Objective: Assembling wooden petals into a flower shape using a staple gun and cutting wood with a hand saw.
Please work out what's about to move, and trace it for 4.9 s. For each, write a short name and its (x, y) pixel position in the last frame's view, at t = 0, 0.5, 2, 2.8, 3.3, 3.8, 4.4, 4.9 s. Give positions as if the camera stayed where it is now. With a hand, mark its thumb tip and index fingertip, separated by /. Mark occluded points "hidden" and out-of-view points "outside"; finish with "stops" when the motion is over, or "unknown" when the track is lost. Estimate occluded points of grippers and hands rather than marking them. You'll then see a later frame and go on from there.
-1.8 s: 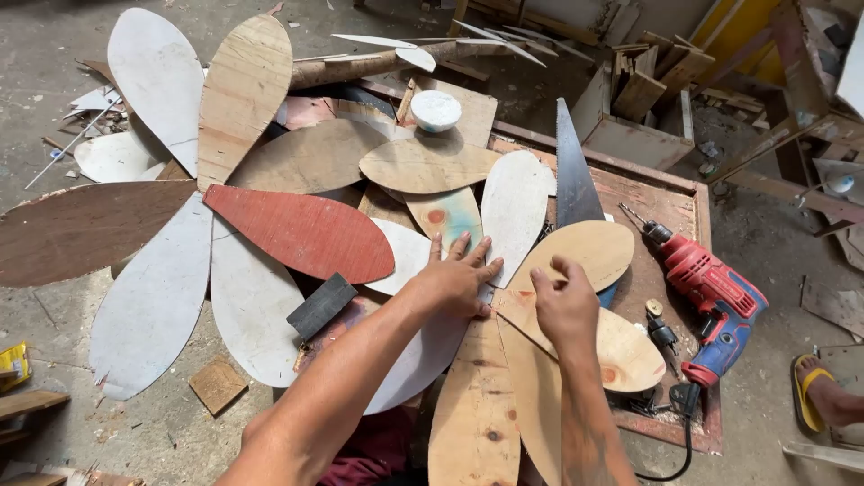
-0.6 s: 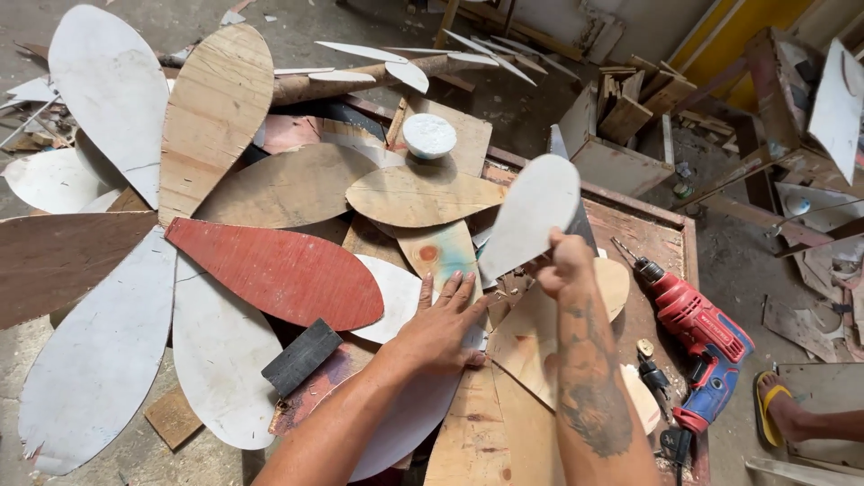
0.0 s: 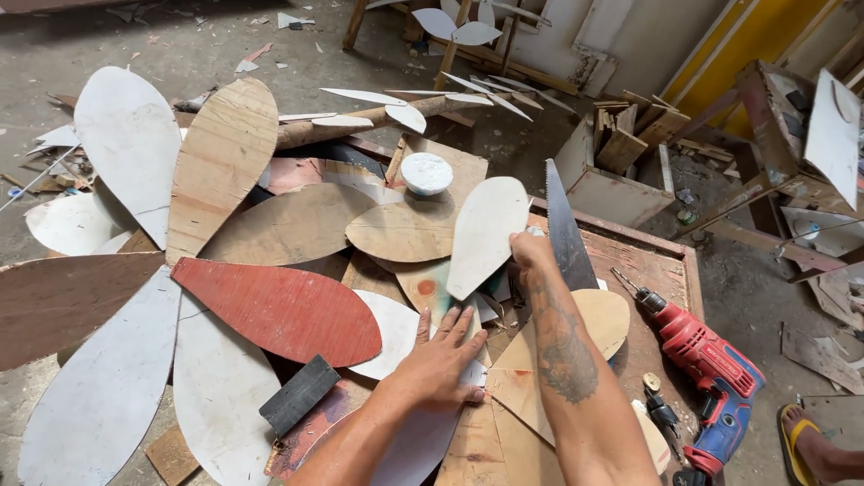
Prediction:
white wooden petal: (486, 235) (528, 262) (504, 280) (503, 283) (502, 285) (500, 281) (510, 286) (514, 285)
left hand: (482, 399)/(483, 331) (480, 396)/(481, 333) (482, 388)/(487, 343) (480, 391)/(486, 349) (478, 390)/(483, 352) (477, 388)/(480, 353) (476, 387)/(486, 348) (480, 388)/(489, 347)
right hand: (517, 240)/(520, 246) (557, 266)/(552, 274) (504, 325)/(533, 300) (513, 304)/(525, 309) (509, 313)/(523, 314) (519, 278)/(530, 270) (524, 285)/(533, 289) (526, 284)/(533, 291)

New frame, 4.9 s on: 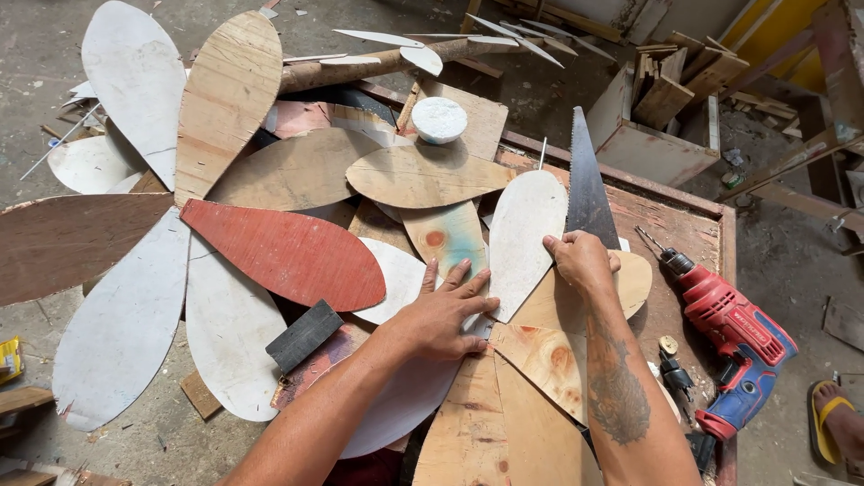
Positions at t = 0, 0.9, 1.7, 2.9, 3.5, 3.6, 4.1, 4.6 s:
right hand: (541, 240)/(549, 247) (534, 238)/(543, 248) (543, 238)/(549, 247) (551, 241)/(561, 233) stops

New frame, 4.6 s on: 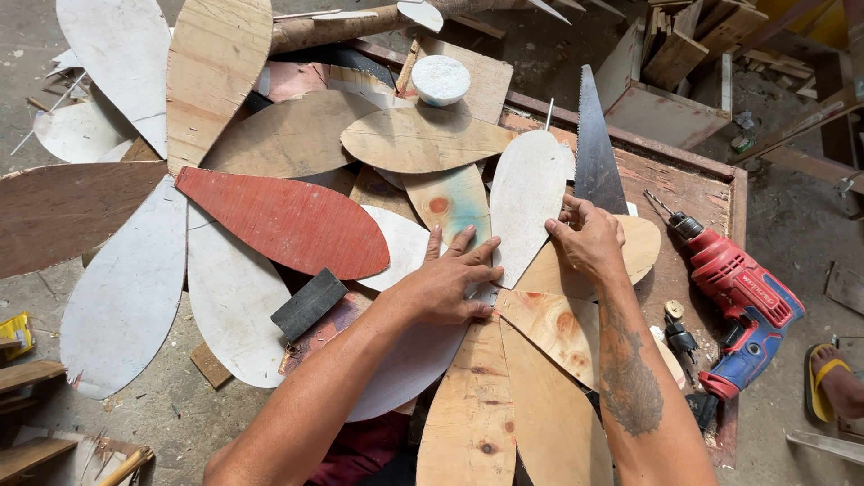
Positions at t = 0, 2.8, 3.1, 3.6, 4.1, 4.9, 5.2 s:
white wooden petal: (528, 203) (465, 66) (418, 324) (420, 375) (415, 372) (541, 369) (486, 427)
plywood petal with dark knots: (467, 410) (668, 387) (612, 304) (444, 230) (424, 225) (542, 200) (528, 196)
green-handled screwdriver: (549, 115) (549, 115) (549, 115) (528, 164) (640, 133) (638, 174) (638, 174)
left hand: (489, 309)/(503, 271) (418, 155)/(398, 110) (342, 215)/(341, 184) (406, 298)/(399, 317) (386, 291)/(376, 319) (478, 286)/(458, 274) (460, 332)/(462, 294)
right hand: (551, 223)/(567, 202) (670, 465)/(707, 415) (698, 287)/(696, 279) (534, 152)/(554, 160) (624, 158)/(638, 145) (534, 223)/(544, 228) (527, 211)/(536, 215)

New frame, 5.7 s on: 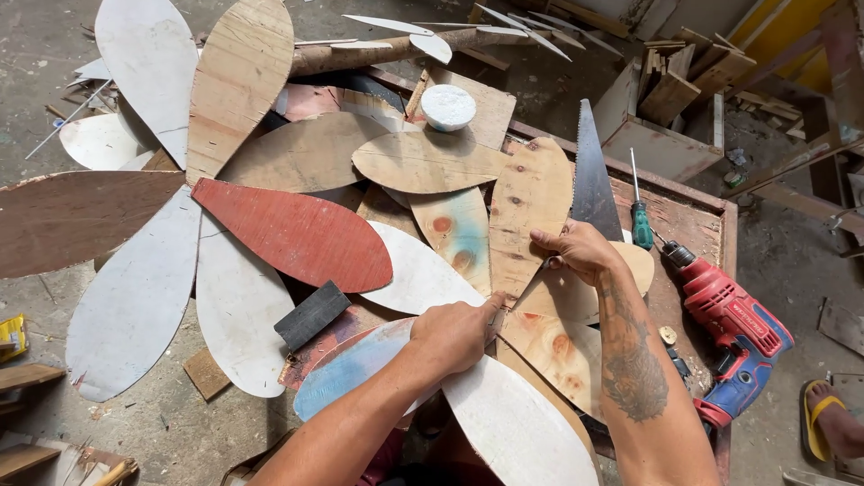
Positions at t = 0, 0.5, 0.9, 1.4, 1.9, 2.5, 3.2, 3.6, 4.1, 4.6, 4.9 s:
white wooden petal: (520, 425) (523, 419) (525, 417) (525, 422) (523, 427) (506, 437) outside outside outside outside (445, 276)
left hand: (488, 330)/(499, 297) (490, 328)/(500, 296) (491, 324)/(501, 295) (491, 324)/(501, 295) (487, 322)/(496, 294) (477, 335)/(482, 312) (340, 468)/(343, 428) (336, 481)/(341, 438) (315, 468)/(322, 428) (321, 452)/(325, 408) (383, 338)/(377, 291)
right hand: (531, 233)/(539, 232) (544, 212)/(564, 207) (553, 221)/(563, 221) (553, 223)/(562, 224) (560, 253)/(570, 237) (503, 321)/(498, 304) (510, 323)/(503, 312) (512, 323)/(506, 312) (512, 327)/(506, 315) (503, 331)/(500, 306) (472, 348)/(495, 307)

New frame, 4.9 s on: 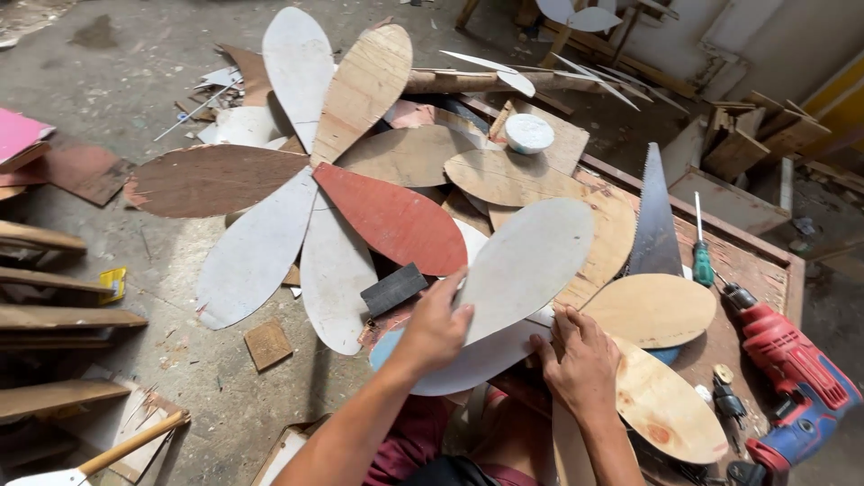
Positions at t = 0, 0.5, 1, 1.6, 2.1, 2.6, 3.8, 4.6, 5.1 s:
white wooden petal: (524, 267) (535, 243) stops
chrome and yellow staple gun: hidden hidden hidden (590, 399) (590, 399) (583, 400) (470, 308) (485, 298) (542, 319)
partly assembled wooden flower: (559, 321) (559, 321) (550, 325) (578, 317) (582, 308) (576, 312) (563, 316) stops
left hand: (467, 309)/(463, 271) (380, 296)/(387, 280) (389, 400)/(402, 344) (422, 342)/(432, 302) (540, 444)/(546, 439) (600, 440)/(606, 411) (460, 369)/(459, 300) (501, 338)/(517, 289) (541, 312)/(549, 293)
right hand: (533, 340)/(557, 307) (537, 374)/(559, 305) (553, 371)/(558, 306) (592, 352)/(577, 313) (592, 353)/(575, 306) (588, 348)/(576, 305) (549, 353)/(563, 308) (539, 325)/(563, 304) (551, 331)/(572, 302)

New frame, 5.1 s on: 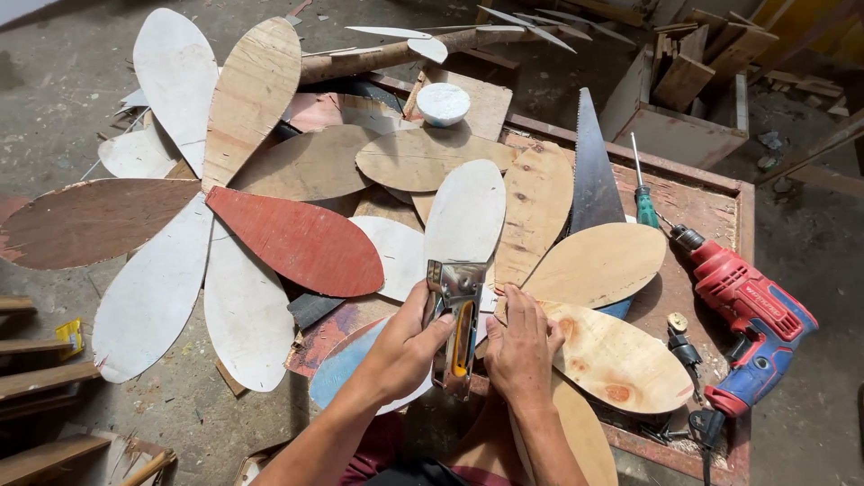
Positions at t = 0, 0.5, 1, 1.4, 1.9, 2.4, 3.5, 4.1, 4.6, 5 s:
white wooden petal: (464, 225) (464, 225) (464, 225) (450, 243) (425, 185) stops
chrome and yellow staple gun: (455, 324) (465, 303) (487, 291) (498, 290) (492, 290) (440, 343) stops
left hand: (447, 319)/(460, 294) (468, 303)/(470, 263) (489, 306)/(475, 282) (495, 314)/(476, 279) (490, 311)/(470, 278) (429, 333)/(436, 316) stops
right hand: (491, 324)/(509, 288) (505, 319)/(525, 281) (530, 272)/(547, 248) (461, 227)/(489, 156) (476, 125)/(501, 107) (543, 213)/(588, 173) (561, 198)/(564, 186) (557, 204)/(563, 194) stops

